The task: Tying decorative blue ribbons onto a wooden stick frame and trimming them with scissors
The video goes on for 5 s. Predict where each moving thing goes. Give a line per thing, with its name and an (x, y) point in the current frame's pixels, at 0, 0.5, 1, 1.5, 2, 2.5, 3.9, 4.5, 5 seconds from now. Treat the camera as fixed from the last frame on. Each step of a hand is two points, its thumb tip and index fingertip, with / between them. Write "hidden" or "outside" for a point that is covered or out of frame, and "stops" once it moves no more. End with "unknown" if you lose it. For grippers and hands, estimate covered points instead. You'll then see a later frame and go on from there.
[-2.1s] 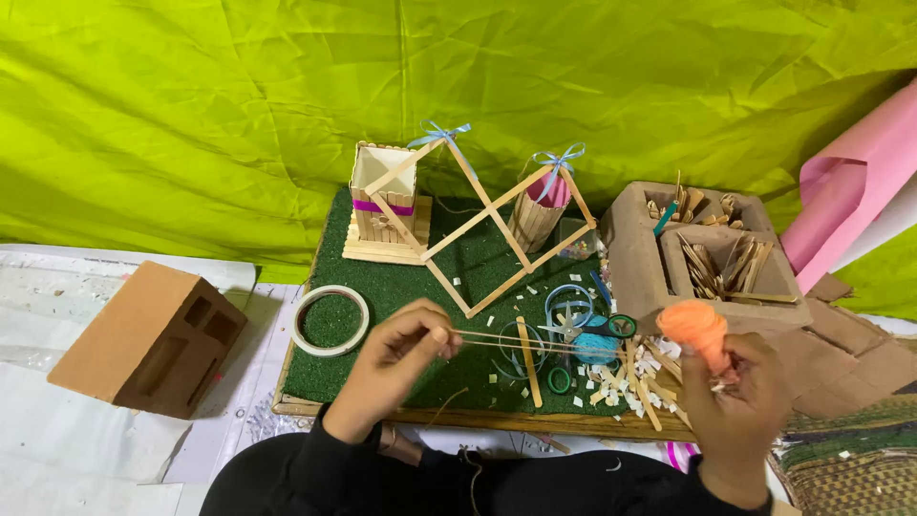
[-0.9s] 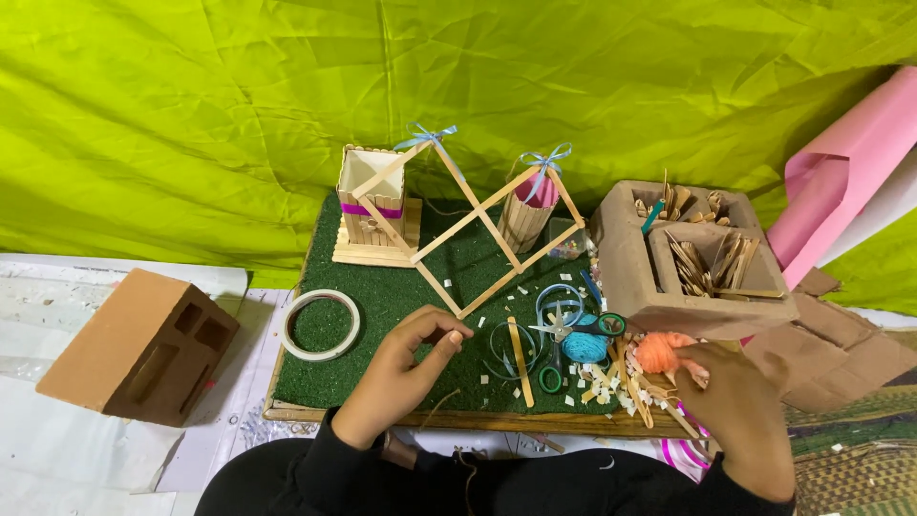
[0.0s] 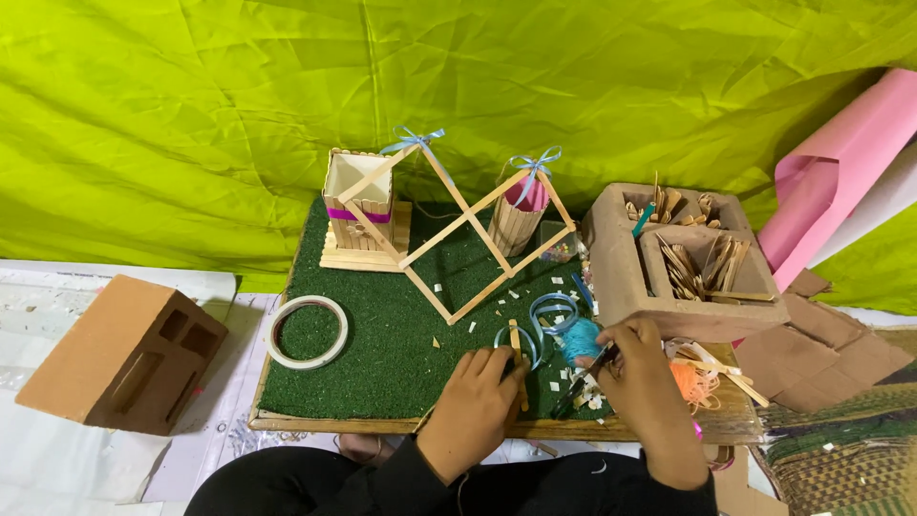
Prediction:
green and black scissors: (583, 377) (557, 370) (483, 418) (326, 332) stops
wooden stick lattice frame with blue bows: (468, 215) (468, 215) (468, 215) (470, 217) (484, 226) (449, 236) (391, 276) (368, 354) (375, 267)
left hand: (514, 394)/(522, 359) (525, 399)/(511, 352) (472, 348)/(478, 348) (373, 307)/(369, 301) (381, 305)/(371, 290) (380, 305)/(380, 307) (456, 355)/(452, 316) (455, 364)/(455, 358) (442, 355)/(444, 348)
right hand: (580, 364)/(600, 346) (577, 361)/(580, 346) (497, 381)/(495, 370) (529, 283)/(544, 276) (539, 290)/(541, 276) (520, 303)/(525, 286) (487, 346)/(491, 330) (452, 383)/(469, 361) (463, 365)/(468, 349)

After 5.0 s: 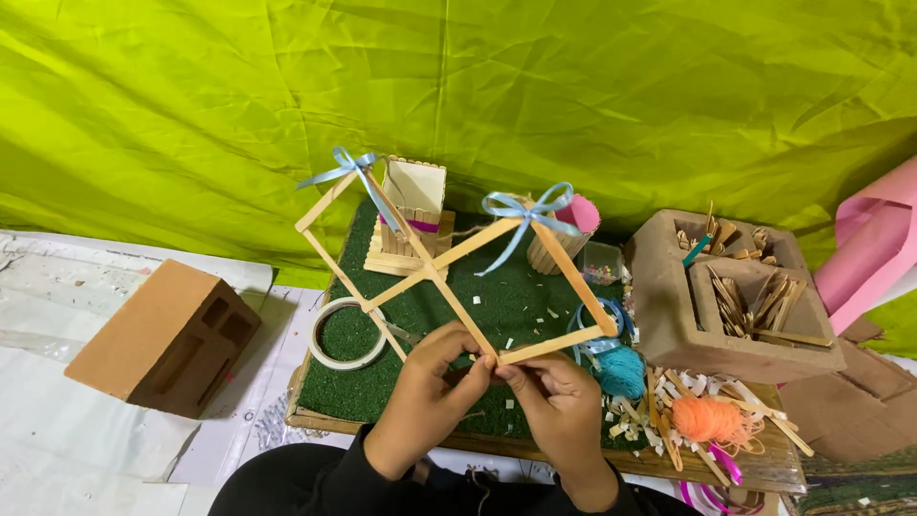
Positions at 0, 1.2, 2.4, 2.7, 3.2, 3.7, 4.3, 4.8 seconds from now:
wooden stick lattice frame with blue bows: (433, 272) (451, 282) (428, 268) (433, 268) (469, 289) (500, 321) (503, 337) (511, 349)
left hand: (488, 365)/(491, 359) (493, 370)/(491, 365) (471, 357)/(469, 352) (476, 355)/(475, 351) (493, 377)/(489, 374) (525, 394)/(520, 393) (531, 411)/(536, 408) (543, 417)/(552, 410)
right hand: (505, 377)/(510, 361) (615, 347)/(615, 327) (508, 355)/(505, 324) (489, 361)/(490, 347) (644, 365)/(683, 301) (624, 321)/(640, 303) (619, 317)/(633, 312) (628, 326)/(641, 323)

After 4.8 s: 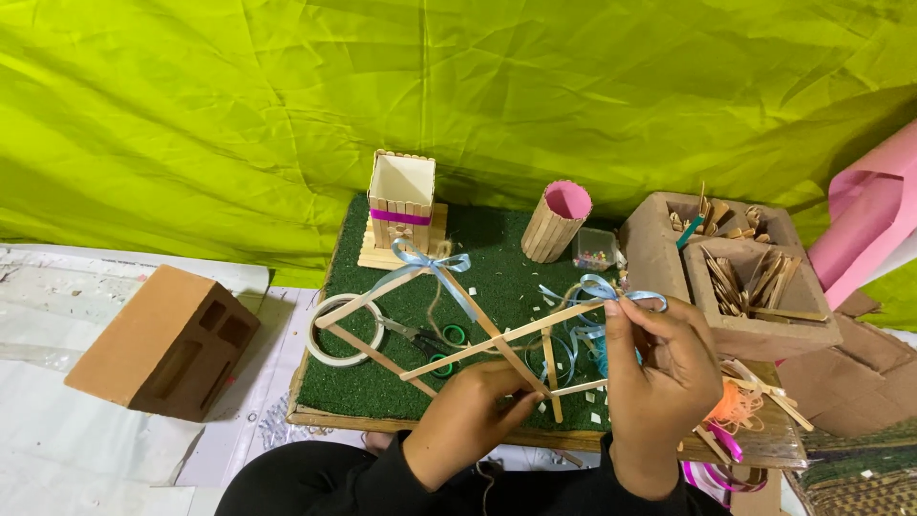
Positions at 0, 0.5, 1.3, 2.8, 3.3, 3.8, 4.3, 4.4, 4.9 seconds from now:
wooden stick lattice frame with blue bows: (497, 340) (497, 334) (507, 357) (491, 244) (487, 240) (485, 240) (478, 236) stops
left hand: (533, 406)/(542, 399) (530, 401)/(536, 395) (336, 307)/(386, 369) (401, 308)/(403, 306) (406, 313)/(408, 313) (404, 310)/(405, 312) (401, 309)/(403, 312) stops
right hand: (611, 311)/(624, 307) (617, 319)/(657, 289) (617, 321)/(638, 282) (590, 333)/(633, 318) (474, 371)/(477, 348) (468, 370)/(469, 350) (469, 373)/(507, 351) (471, 377)/(498, 366) (467, 382)/(468, 370)

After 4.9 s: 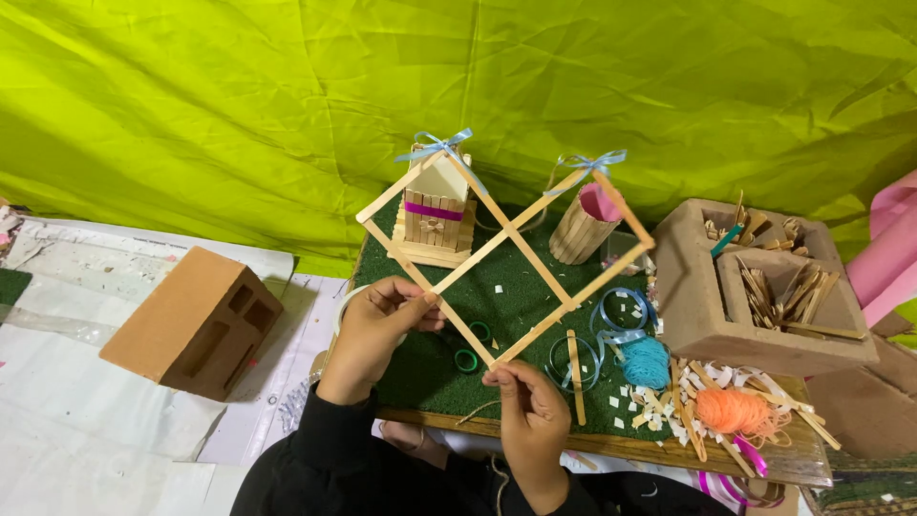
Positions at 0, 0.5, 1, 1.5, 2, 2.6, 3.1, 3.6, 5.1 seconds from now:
wooden stick lattice frame with blue bows: (510, 229) (511, 230) (505, 224) (508, 224) (513, 232) (567, 304) (571, 314) (563, 316) (573, 359)
left hand: (428, 299)/(429, 304) (430, 302)/(432, 306) (425, 299)/(424, 303) (427, 300)/(424, 304) (429, 304)/(428, 306) (455, 348)/(452, 346) (461, 359)/(455, 355) (460, 364)/(470, 349) (463, 394)/(469, 382)
right hand: (495, 379)/(496, 368) (490, 382)/(512, 359) (493, 377)/(523, 347) (493, 380)/(512, 354) (502, 381)/(499, 342) (493, 352)/(474, 323) (481, 357)/(476, 334) (492, 372)/(473, 344) (553, 338)/(569, 334)

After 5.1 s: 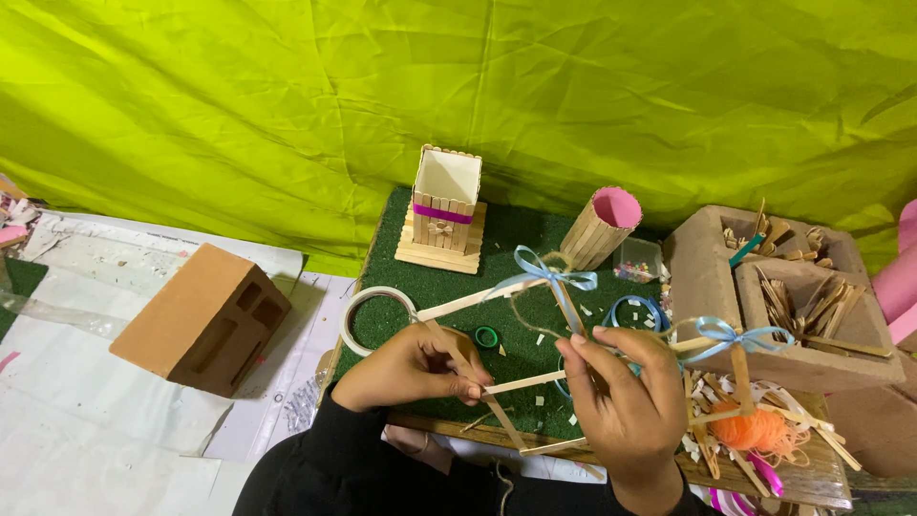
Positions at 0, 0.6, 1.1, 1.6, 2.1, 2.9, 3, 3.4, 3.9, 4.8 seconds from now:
green and black scissors: (484, 338) (484, 338) (484, 338) (484, 338) (484, 338) (484, 338) (484, 338) (484, 338) (447, 370) (450, 370)
wooden stick lattice frame with blue bows: (585, 365) (588, 367) (579, 335) (584, 346) (536, 337) (513, 331) (512, 331) (510, 334) (502, 330) (512, 339)
left hand: (472, 398)/(478, 386) (470, 397)/(473, 391) (478, 401)/(478, 387) (424, 381)/(451, 355) (474, 369)/(475, 340) (458, 340)/(460, 326) (460, 340)/(459, 330) (457, 338)/(460, 333) (453, 333)/(457, 328) (459, 344)/(461, 337)
right hand: (564, 344)/(581, 340) (564, 353)/(593, 349) (563, 326)/(579, 316) (575, 327)/(571, 341) (522, 349)/(512, 346) (490, 346)/(492, 338) (476, 363)/(484, 361) (474, 372)/(476, 353) (480, 375)/(474, 344) (501, 393)/(498, 385)

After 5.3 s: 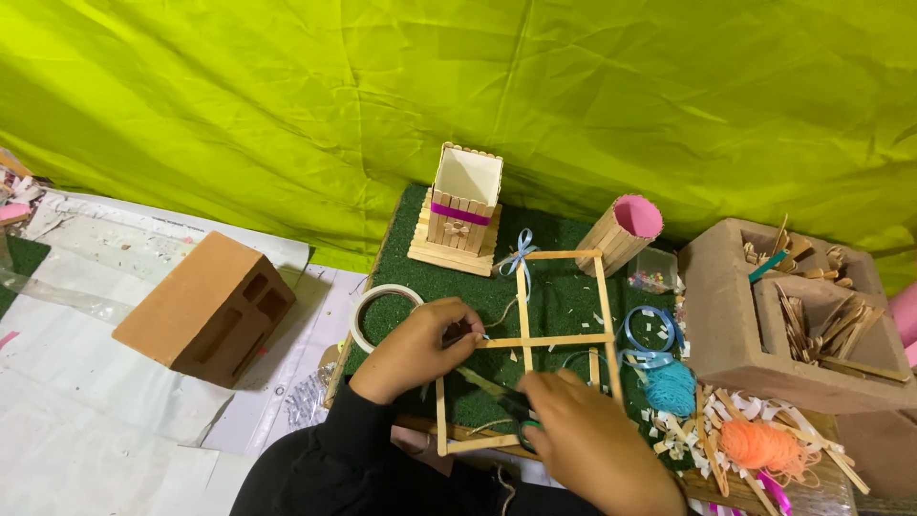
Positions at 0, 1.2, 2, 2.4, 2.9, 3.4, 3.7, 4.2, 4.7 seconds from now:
green and black scissors: (507, 398) (510, 373) stops
right hand: (533, 435)/(527, 394) (521, 415)/(519, 362) (520, 408)/(522, 365) (520, 405)/(520, 363) (519, 397)/(522, 368) (516, 410)/(520, 371) (517, 402)/(520, 371) (520, 412)/(520, 366) (513, 410)/(517, 372)

